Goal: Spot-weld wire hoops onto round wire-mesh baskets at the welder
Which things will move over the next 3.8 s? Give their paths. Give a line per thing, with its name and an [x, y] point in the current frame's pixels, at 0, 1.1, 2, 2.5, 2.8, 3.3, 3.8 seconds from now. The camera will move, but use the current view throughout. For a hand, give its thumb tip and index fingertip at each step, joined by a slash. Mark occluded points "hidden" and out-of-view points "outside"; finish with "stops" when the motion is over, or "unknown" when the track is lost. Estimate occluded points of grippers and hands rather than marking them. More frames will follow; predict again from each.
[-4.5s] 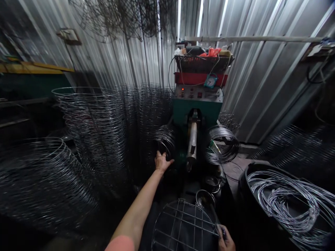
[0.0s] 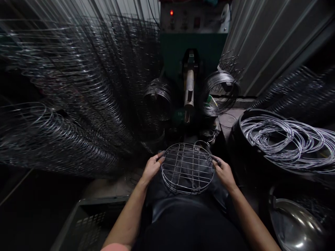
left hand: [166, 157]/[166, 152] [165, 160]/[167, 156] [169, 180]/[164, 157] [170, 176]/[162, 154] [170, 182]/[162, 160] [164, 161]/[164, 157] [165, 163]/[162, 162]
right hand: [212, 159]/[208, 156] [211, 165]/[210, 157] [210, 166]/[209, 158] [211, 158]/[209, 151] [209, 162]/[208, 155] [212, 161]/[210, 159] [212, 164]/[212, 171]

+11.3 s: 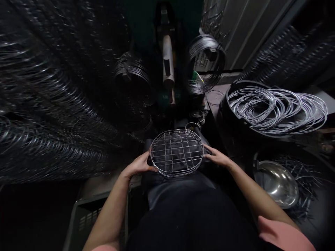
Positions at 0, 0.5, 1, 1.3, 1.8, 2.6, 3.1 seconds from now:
round wire-mesh basket: [176, 153] [177, 153] [177, 152] [179, 155] [161, 178] [158, 133] [175, 126]
thin wire hoop: [176, 153] [177, 153] [177, 152] [179, 155] [162, 174] [159, 124] [175, 122]
left hand: [158, 169]/[157, 149] [160, 168]/[156, 148] [179, 128]/[179, 117] [193, 131]/[190, 136] [165, 159]/[180, 141] [160, 143]/[158, 108] [172, 133]/[175, 112]
right hand: [203, 156]/[200, 143] [201, 161]/[201, 144] [209, 136]/[208, 134] [211, 148]/[210, 146] [202, 171]/[201, 169] [207, 148]/[207, 147] [185, 130]/[181, 130]

